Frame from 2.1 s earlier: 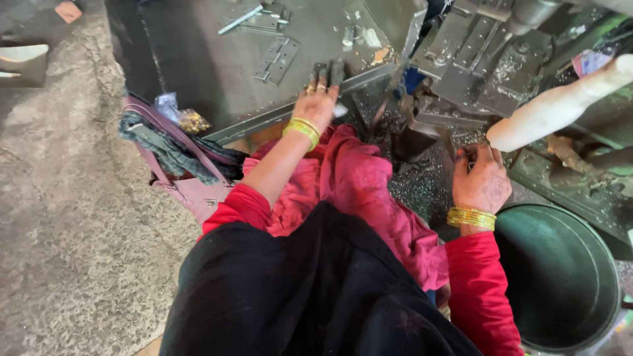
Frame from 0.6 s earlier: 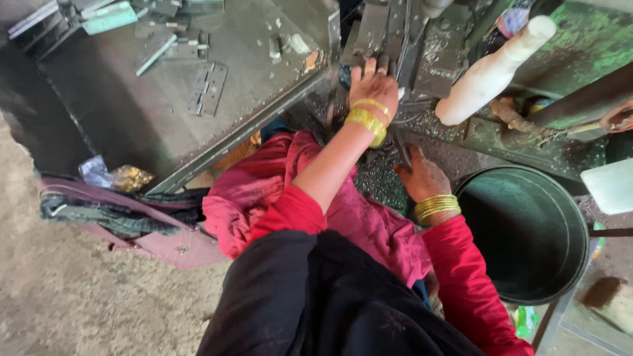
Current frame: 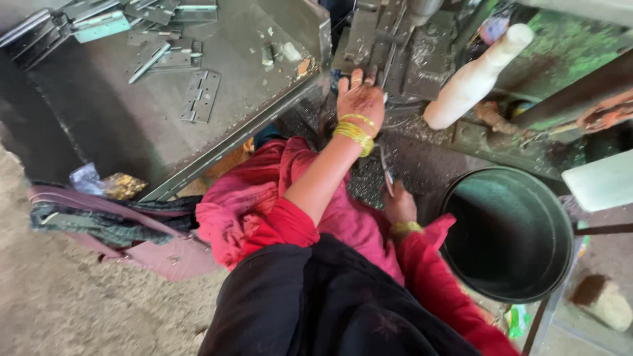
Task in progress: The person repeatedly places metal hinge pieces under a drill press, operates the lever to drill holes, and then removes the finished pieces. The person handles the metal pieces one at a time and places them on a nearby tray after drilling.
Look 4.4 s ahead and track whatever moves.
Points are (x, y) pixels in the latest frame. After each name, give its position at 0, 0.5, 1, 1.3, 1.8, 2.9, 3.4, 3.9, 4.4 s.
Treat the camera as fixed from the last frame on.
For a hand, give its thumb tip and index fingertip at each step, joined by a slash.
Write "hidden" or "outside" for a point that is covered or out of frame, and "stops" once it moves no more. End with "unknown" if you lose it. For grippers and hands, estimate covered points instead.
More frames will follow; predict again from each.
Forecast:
bent metal lever handle: (386, 170) (386, 170) (386, 169) (390, 167) (393, 140) (387, 171) stops
steel butt hinge: (389, 59) (391, 50) (392, 40) (397, 27) (387, 61) (392, 57) (392, 47) (392, 44) (395, 33)
left hand: (376, 102)/(375, 97) (384, 75)/(380, 77) (384, 68)/(381, 71) (384, 67)/(379, 61) (370, 96)/(368, 91) (384, 81)/(383, 79) (384, 80)/(379, 88) (383, 76)/(382, 76) (388, 66)/(382, 61)
right hand: (384, 183)/(393, 182) (385, 185)/(396, 185) (383, 185)/(394, 187) (387, 183)/(402, 184) (408, 135)/(421, 125) (386, 183)/(398, 179) (391, 180)/(404, 178) (386, 183)/(399, 183) (385, 186)/(397, 185)

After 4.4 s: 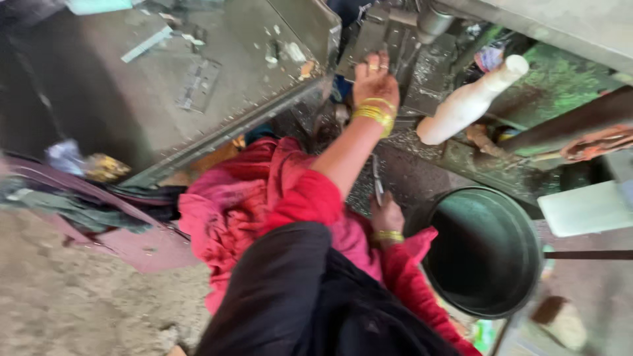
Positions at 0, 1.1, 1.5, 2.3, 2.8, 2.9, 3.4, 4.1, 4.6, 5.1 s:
bent metal lever handle: (377, 178) (383, 166) (388, 153) (388, 153) (388, 153) (388, 153) (375, 179) (383, 168) (385, 168) (386, 164)
steel butt hinge: (199, 85) (199, 85) (230, 81) (216, 94) (369, 88) (384, 88) (389, 77) (395, 56) (397, 46) (392, 58)
left hand: (387, 78)/(382, 72) (249, 76)/(244, 72) (238, 89)/(221, 85) (202, 88)/(193, 79) (365, 107)/(362, 93) (375, 116)/(377, 96) (378, 103)/(379, 93) (383, 93)/(381, 88) (384, 84)/(382, 76) (385, 93)/(384, 68)
right hand: (371, 194)/(383, 195) (383, 184)/(400, 187) (413, 140)/(422, 136) (404, 143)/(412, 140) (399, 148)/(408, 145) (397, 150)/(407, 146) (370, 194)/(381, 194) (379, 191)/(390, 192) (382, 190)/(392, 190) (387, 176)/(404, 169)

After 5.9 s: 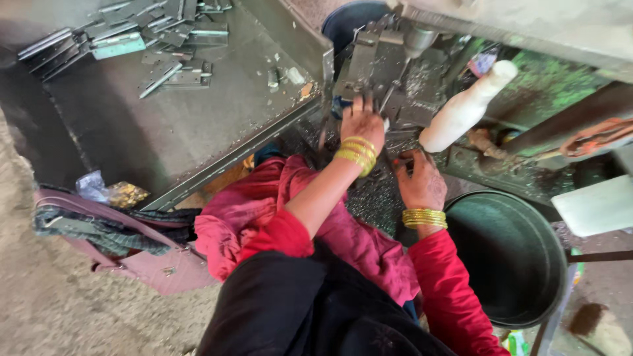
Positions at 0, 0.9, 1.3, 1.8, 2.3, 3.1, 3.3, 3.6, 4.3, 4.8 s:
bent metal lever handle: (389, 164) (386, 189) (391, 182) (387, 188) (386, 189) (398, 164) stops
steel butt hinge: (384, 102) (388, 91) (390, 79) (393, 68) (394, 57) hidden hidden hidden hidden hidden
steel butt hinge: (160, 79) (160, 79) (160, 79) (160, 79) (160, 79) (169, 74) (183, 73) (235, 98) (424, 122) (386, 128)
steel butt hinge: (191, 74) (191, 74) (191, 74) (191, 74) (191, 74) (191, 74) (201, 74) (255, 102) (241, 111) (241, 111)
steel butt hinge: hidden hidden hidden hidden hidden hidden (203, 85) (256, 113) (249, 122) (249, 122)
left hand: (385, 124)/(379, 114) (378, 120)/(375, 121) (387, 103)/(382, 107) (387, 101)/(383, 103) (386, 93)/(383, 83) (180, 76)/(161, 55) (186, 79)/(182, 65) (232, 99)/(233, 95) (416, 131)/(421, 111) (380, 123)/(382, 117)
right hand: (398, 164)/(405, 157) (383, 201)/(394, 201) (387, 198)/(400, 198) (385, 204)/(396, 204) (385, 205)/(399, 208) (440, 152)/(447, 146) (441, 152)/(451, 148) (429, 146)/(437, 147) (411, 157)/(426, 131) (412, 164)/(418, 146)

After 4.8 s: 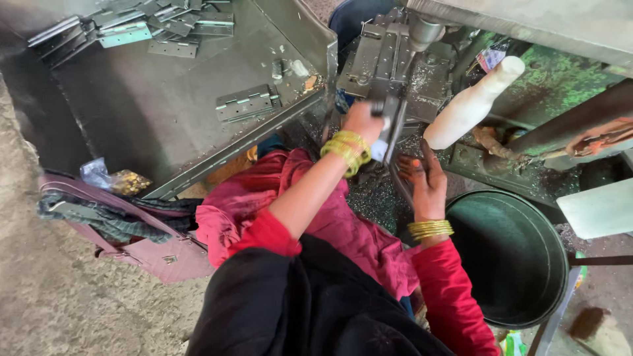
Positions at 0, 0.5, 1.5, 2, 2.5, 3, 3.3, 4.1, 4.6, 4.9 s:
bent metal lever handle: (399, 180) (394, 168) (391, 180) (389, 182) (392, 181) (393, 181) (390, 186) (393, 162) (393, 162) (390, 175)
steel butt hinge: (390, 124) (387, 94) (392, 78) (392, 78) (393, 75) (397, 67) (399, 62) (384, 113) (387, 88) (390, 86)
left hand: (385, 119)/(387, 112) (376, 125)/(377, 117) (378, 108)/(375, 111) (384, 105)/(390, 91) (383, 106)/(379, 116) (385, 96)/(385, 89) (384, 97)/(384, 90) (373, 128)/(378, 120) (386, 116)/(387, 110) (380, 114)/(377, 113)
right hand: (414, 161)/(422, 143) (386, 178)/(404, 159) (387, 195)/(402, 196) (386, 199)/(399, 200) (389, 201)/(399, 201) (385, 200)/(400, 202) (383, 200)/(397, 203) (401, 158)/(410, 149) (401, 162)/(407, 153) (389, 189)/(401, 183)

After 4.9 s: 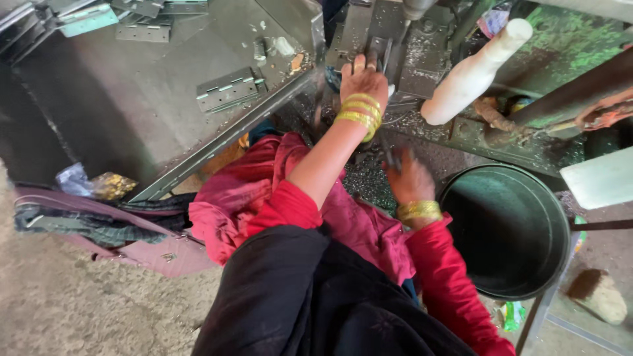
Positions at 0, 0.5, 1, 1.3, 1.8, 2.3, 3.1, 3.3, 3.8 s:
bent metal lever handle: (388, 154) (390, 158) (385, 165) (391, 158) (388, 162) (386, 164) (394, 139) stops
steel butt hinge: (384, 59) (386, 44) (393, 33) (391, 28) (389, 23) (387, 17) hidden hidden hidden
steel butt hinge: (226, 89) (226, 89) (226, 89) (226, 89) (226, 89) (226, 89) (240, 88) (238, 85) (299, 63)
left hand: (374, 91)/(371, 89) (377, 82)/(372, 85) (383, 70)/(378, 68) (378, 62)/(369, 57) (384, 50)/(372, 43) (382, 55)/(378, 44) (246, 95)/(229, 72) (238, 92)/(221, 79) (294, 62)/(298, 50)
right hand: (387, 168)/(399, 162) (386, 177)/(400, 175) (381, 181)/(394, 182) (388, 174)/(403, 174) (386, 173)/(400, 173) (381, 179)/(395, 177) (417, 119)/(428, 110) (416, 120)/(425, 110) (413, 119)/(424, 113)

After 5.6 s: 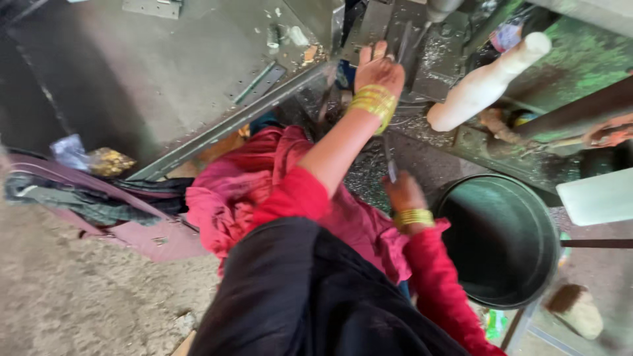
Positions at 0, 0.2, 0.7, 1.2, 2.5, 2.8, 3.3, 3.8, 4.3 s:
bent metal lever handle: (390, 161) (387, 167) (383, 171) (394, 141) (385, 166) (383, 169) (384, 169) (384, 168) (399, 142)
steel butt hinge: (400, 47) (405, 35) (410, 25) (390, 86) (395, 60) (401, 47) (405, 35) (399, 25) hidden
left hand: (390, 67)/(385, 70) (397, 65)/(392, 65) (395, 55)/(393, 45) (370, 105)/(374, 95) (385, 85)/(381, 86) (389, 84)/(383, 84) (392, 73)/(389, 59) (392, 60)/(390, 50) (267, 78)/(236, 53)
right hand: (383, 177)/(395, 180) (383, 179)/(394, 180) (379, 184)/(390, 185) (408, 133)/(424, 119) (382, 179)/(393, 180) (377, 180)/(392, 176) (377, 184)/(387, 187) (377, 183)/(391, 181) (416, 132)/(434, 121)

